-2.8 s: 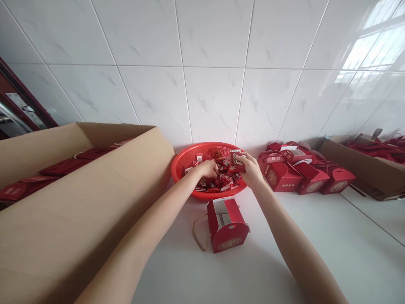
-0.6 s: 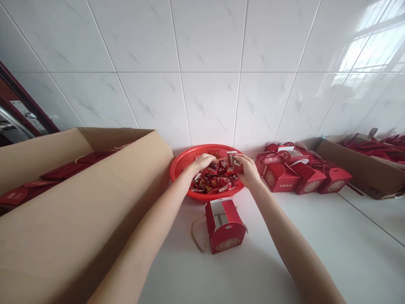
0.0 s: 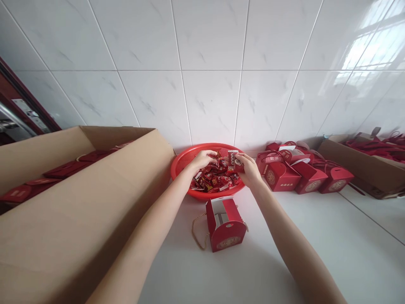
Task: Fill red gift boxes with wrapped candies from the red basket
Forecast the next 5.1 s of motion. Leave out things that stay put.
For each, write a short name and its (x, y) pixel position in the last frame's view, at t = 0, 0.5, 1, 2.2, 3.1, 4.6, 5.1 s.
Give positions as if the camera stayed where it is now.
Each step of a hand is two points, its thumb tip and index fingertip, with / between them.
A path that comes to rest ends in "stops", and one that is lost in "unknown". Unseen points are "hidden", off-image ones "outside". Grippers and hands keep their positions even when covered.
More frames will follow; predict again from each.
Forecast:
yellow wrapped candy: hidden hidden hidden hidden (221, 165) (220, 157) (230, 155)
left hand: (216, 162)/(219, 155) (212, 164)/(216, 164) (200, 180)/(203, 177) (210, 190)/(208, 184) (220, 165)/(217, 168) (223, 152)/(223, 159) (224, 166)/(217, 167)

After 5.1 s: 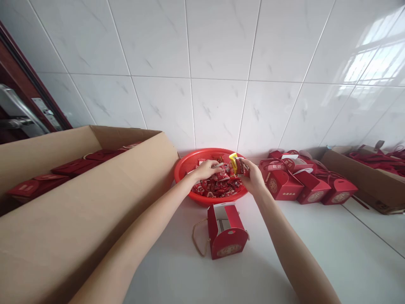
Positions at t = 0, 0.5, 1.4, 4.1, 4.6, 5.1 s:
left hand: (227, 171)/(220, 172) (223, 163)/(223, 163) (216, 175)/(219, 173) (223, 173)/(220, 173) (222, 166)/(219, 169) (227, 154)/(223, 159)

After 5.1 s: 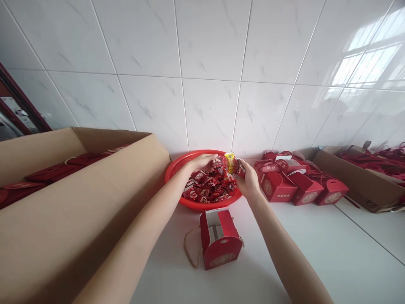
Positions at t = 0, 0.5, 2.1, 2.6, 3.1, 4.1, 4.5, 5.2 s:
left hand: (221, 156)/(217, 162) (213, 163)/(213, 162) unknown

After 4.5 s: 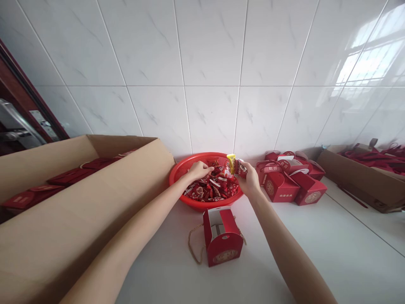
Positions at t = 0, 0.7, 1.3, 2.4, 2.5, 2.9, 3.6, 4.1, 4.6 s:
left hand: (216, 168)/(208, 177) (217, 186)/(226, 183) (221, 177)/(220, 178) (220, 191)/(225, 191) (218, 194)/(223, 194) (217, 183)/(218, 186) (214, 176)/(220, 176) (199, 193)/(207, 192) (203, 204)/(197, 198)

